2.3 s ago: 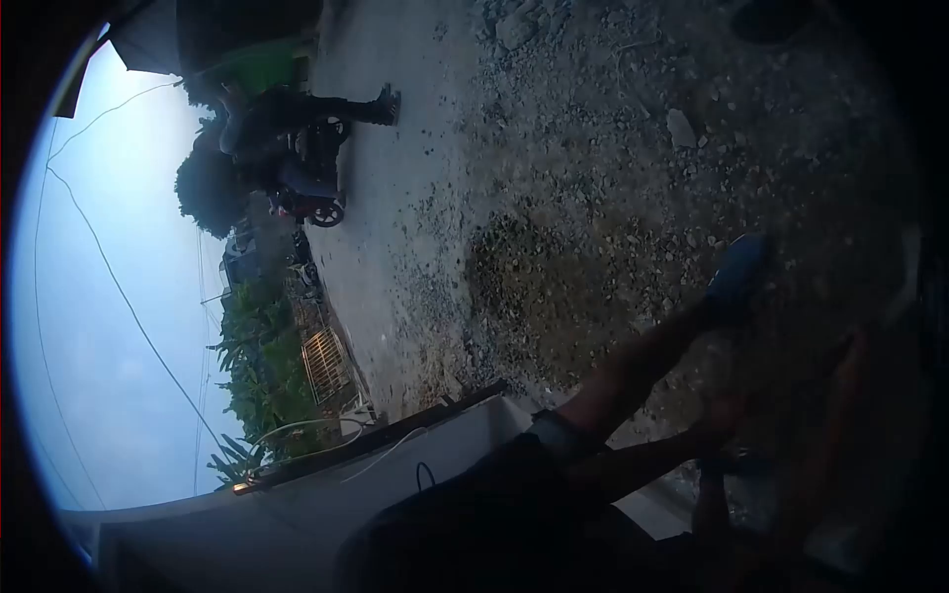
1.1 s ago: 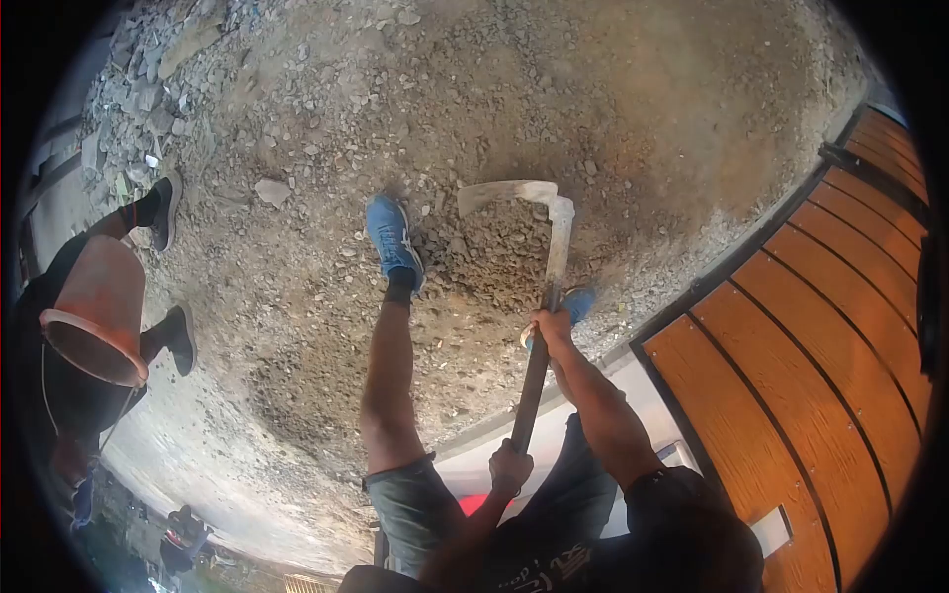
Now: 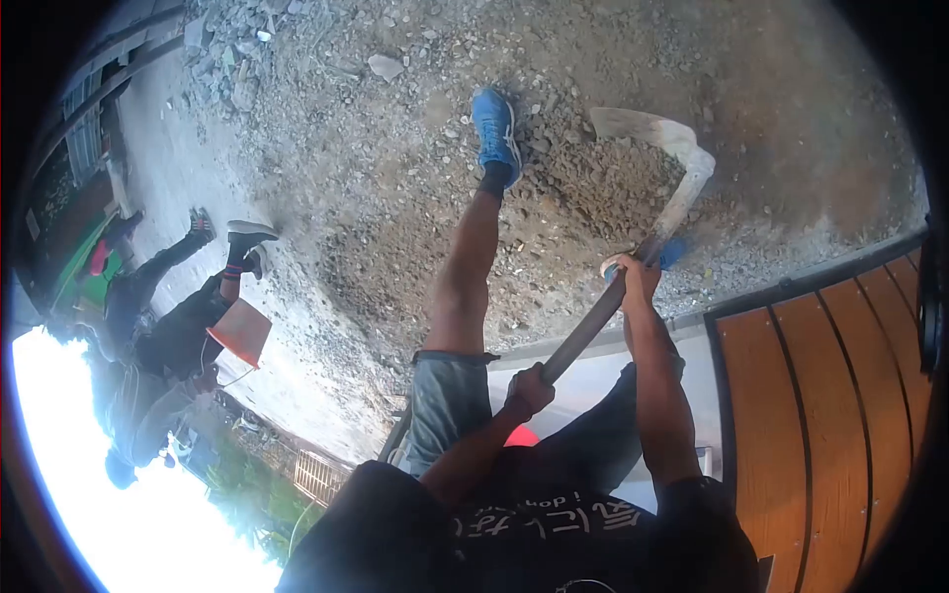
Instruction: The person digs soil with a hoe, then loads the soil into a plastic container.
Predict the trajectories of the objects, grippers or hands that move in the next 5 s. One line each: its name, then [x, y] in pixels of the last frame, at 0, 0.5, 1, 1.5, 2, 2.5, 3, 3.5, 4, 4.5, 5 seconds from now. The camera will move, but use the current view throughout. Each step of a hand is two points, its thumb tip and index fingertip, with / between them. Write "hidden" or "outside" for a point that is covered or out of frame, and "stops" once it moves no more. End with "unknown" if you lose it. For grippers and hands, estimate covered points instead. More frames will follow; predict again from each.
wooden-handled hoe: [642, 259] [713, 170] [683, 154] [720, 177] [704, 252] [779, 281] [785, 298] [834, 307] [796, 327] [683, 336] [766, 339]
left hand: [547, 383]/[543, 374] [626, 300]/[623, 280] [606, 309]/[599, 296] [614, 299]/[606, 286] [565, 379]/[560, 361] [686, 344]/[681, 337] [681, 354]/[679, 337] [784, 354]/[780, 349] [725, 383]/[721, 375] [589, 406]/[582, 397] [684, 409]/[681, 399]
right hand: [622, 253]/[633, 248] [699, 143]/[703, 150] [666, 146]/[683, 145] [716, 165]/[717, 172] [696, 250]/[708, 257] [775, 270]/[777, 279] [787, 292]/[789, 298] [836, 293]/[845, 298] [787, 321]/[802, 327] [674, 324]/[697, 330] [764, 329]/[793, 332]

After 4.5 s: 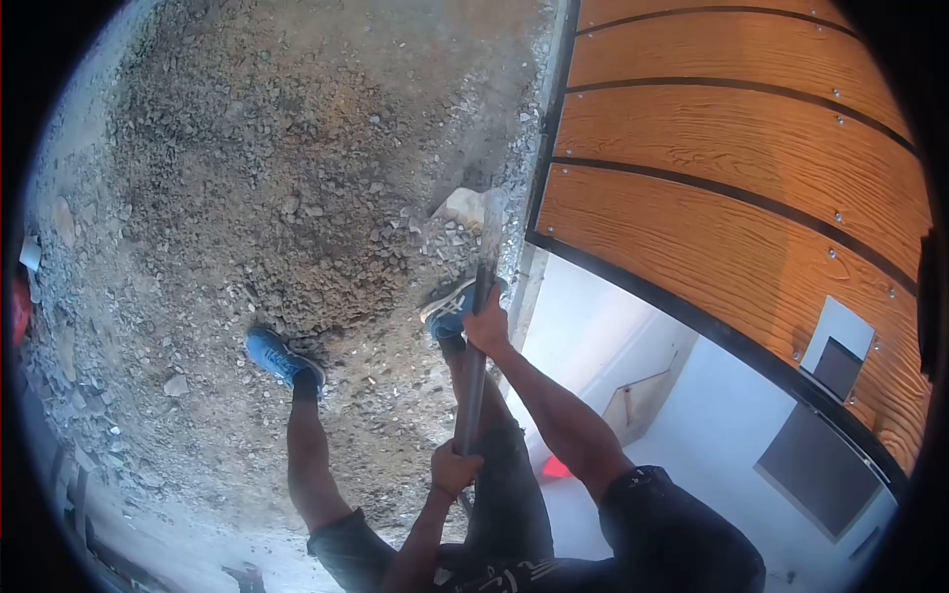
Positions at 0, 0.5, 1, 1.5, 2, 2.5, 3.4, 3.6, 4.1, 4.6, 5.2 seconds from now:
wooden-handled hoe: [480, 311] [537, 206] [568, 212] [536, 269] [465, 326] [505, 107] [461, 321] [522, 193] [492, 213] [540, 180] [446, 249]
left hand: [479, 457]/[472, 454] [560, 352]/[549, 347] [600, 340]/[590, 338] [565, 401]/[557, 400] [466, 489]/[457, 481] [504, 209]/[500, 212] [465, 482]/[453, 471] [493, 366]/[479, 347] [486, 371]/[480, 364] [488, 370]/[476, 343] [460, 416]/[453, 409]
right hand: [467, 311]/[496, 283] [525, 203]/[554, 159] [559, 212]/[569, 182] [529, 271]/[549, 236] [449, 340]/[487, 298] [498, 86]/[517, 71] [449, 343]/[476, 304] [503, 208]/[534, 175] [480, 219]/[513, 185] [511, 218]/[527, 202] [431, 263]/[448, 252]

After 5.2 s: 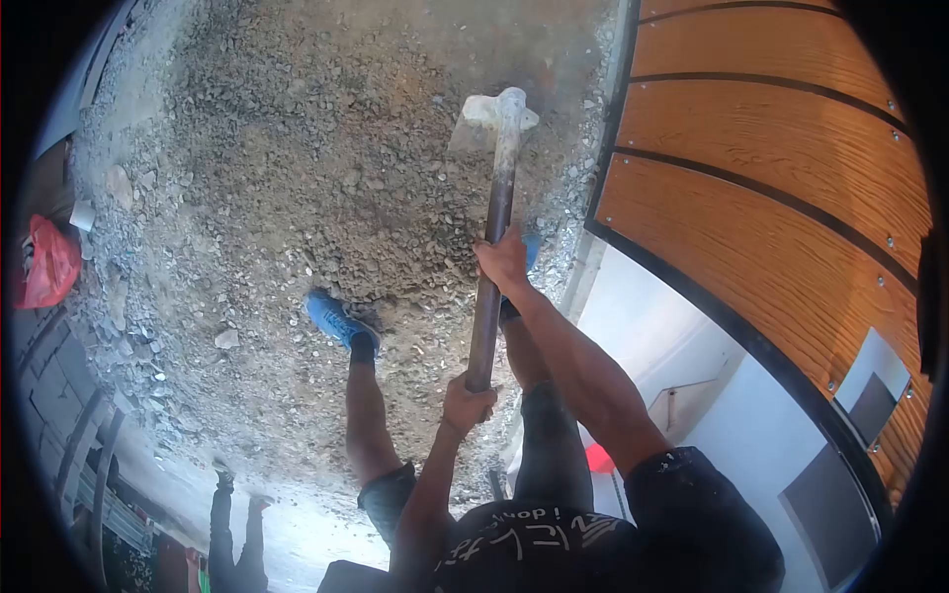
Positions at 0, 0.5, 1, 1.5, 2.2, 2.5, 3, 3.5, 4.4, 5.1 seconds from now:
wooden-handled hoe: [497, 230] [625, 109] [503, 237] [606, 102] [621, 152] [577, 191] [486, 329] [457, 178] [403, 339] [397, 321]
left hand: [493, 394]/[488, 386] [570, 240]/[556, 221] [505, 401]/[496, 389] [569, 247]/[556, 229] [586, 307]/[570, 286] [566, 328]/[559, 322] [450, 475]/[440, 463] [441, 339]/[438, 328] [469, 489]/[458, 483] [466, 451]/[456, 447]
right hand: [481, 243]/[499, 233] [616, 79]/[625, 77] [483, 252]/[497, 243] [586, 95]/[591, 94] [602, 160]/[612, 152] [569, 193]/[572, 197] [466, 340]/[474, 338] [456, 174]/[459, 180] [387, 386]/[396, 355] [391, 353]/[395, 346]

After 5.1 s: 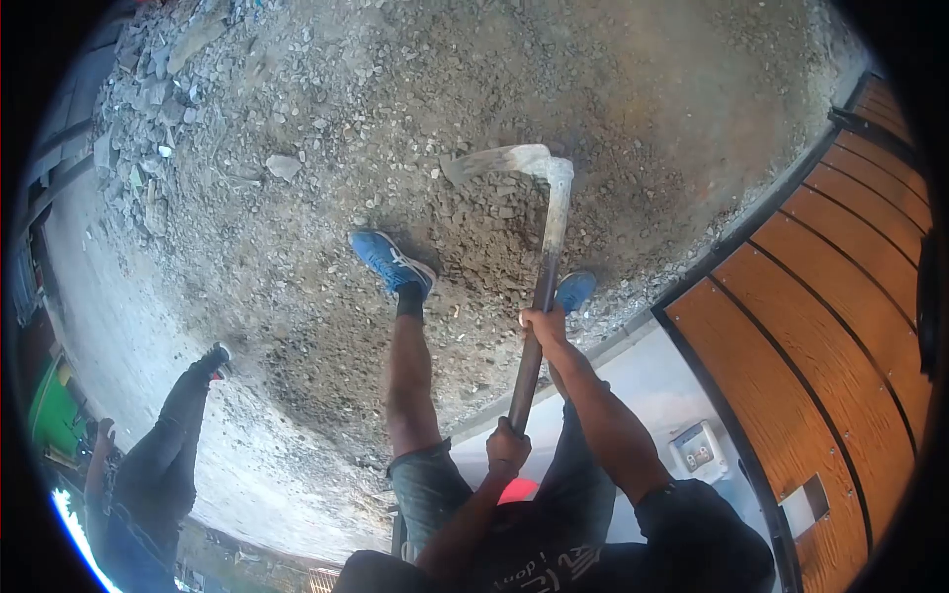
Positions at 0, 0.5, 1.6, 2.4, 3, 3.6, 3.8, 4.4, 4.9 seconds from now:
wooden-handled hoe: [544, 289] [474, 103] [403, 179] [481, 256] [394, 263] [376, 172] [371, 152] [474, 300] [397, 257]
left hand: [520, 435]/[510, 427] [442, 246]/[426, 233] [448, 314]/[431, 310] [529, 424]/[514, 414] [490, 389]/[485, 379] [494, 355]/[485, 329] [469, 298]/[467, 281] [555, 464]/[549, 458] [443, 426]/[438, 424]
right hand: [525, 312]/[529, 308] [463, 96]/[468, 100] [394, 189]/[400, 188] [468, 290]/[480, 271] [395, 282]/[400, 245] [363, 225]/[374, 196] [375, 174]/[384, 142] [478, 330]/[496, 306] [395, 270]/[400, 271]

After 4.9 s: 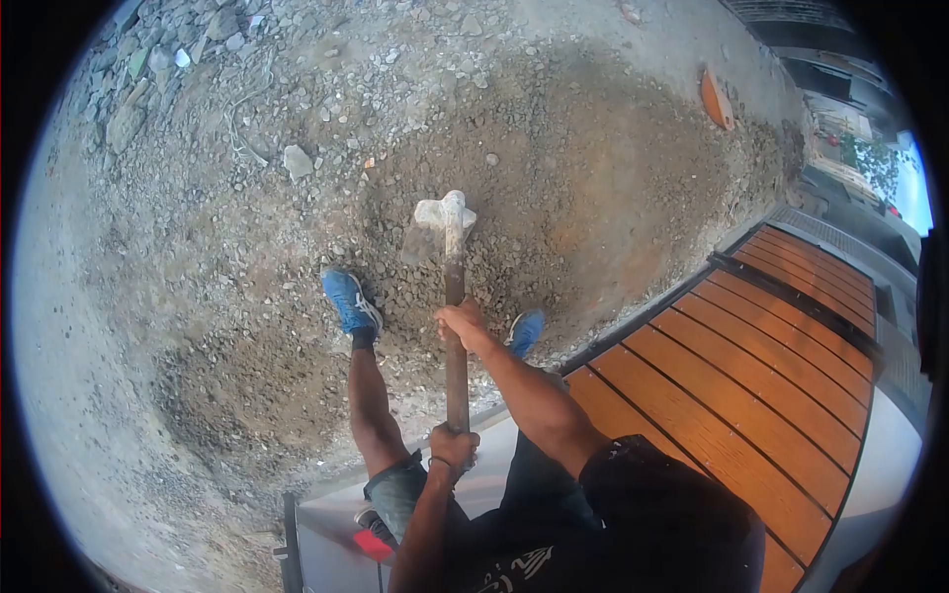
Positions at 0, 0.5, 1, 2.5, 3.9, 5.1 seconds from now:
wooden-handled hoe: [455, 304] [586, 248] [644, 167] [605, 240] [558, 248] [489, 300]
left hand: [476, 438]/[468, 438] [596, 376]/[582, 374] [625, 204]/[621, 203] [572, 337]/[558, 327] [536, 362]/[527, 355] [535, 428]/[527, 427]
right hand: [437, 312]/[443, 314] [568, 252]/[571, 257] [638, 152]/[637, 154] [593, 241]/[595, 239] [547, 248]/[550, 252] [484, 317]/[491, 305]

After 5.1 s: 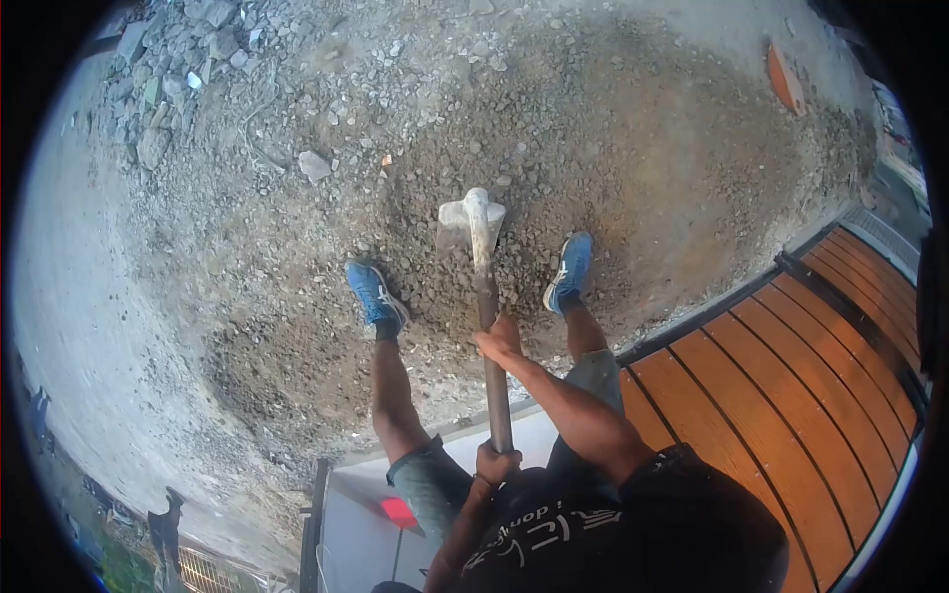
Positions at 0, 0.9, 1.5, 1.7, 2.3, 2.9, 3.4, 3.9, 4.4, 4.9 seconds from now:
wooden-handled hoe: [489, 314] [515, 322] [508, 264] [491, 321] [467, 251] [582, 338] [758, 386] [716, 447] [704, 447] [704, 385]
left hand: [517, 453]/[512, 449] [528, 464]/[523, 459] [500, 401]/[497, 388] [508, 457]/[504, 454] [482, 379]/[469, 371] [558, 455]/[544, 426] [503, 495]/[495, 486] [750, 386]/[739, 347] [856, 249]/[834, 235] [845, 205]/[839, 200]
right hand: [483, 332]/[495, 317] [505, 348]/[515, 335] [498, 271]/[505, 270] [482, 341]/[494, 332] [453, 251]/[459, 253] [568, 326]/[570, 326] [761, 371]/[759, 374] [710, 459]/[707, 453] [696, 454]/[692, 453] [698, 408]/[680, 405]

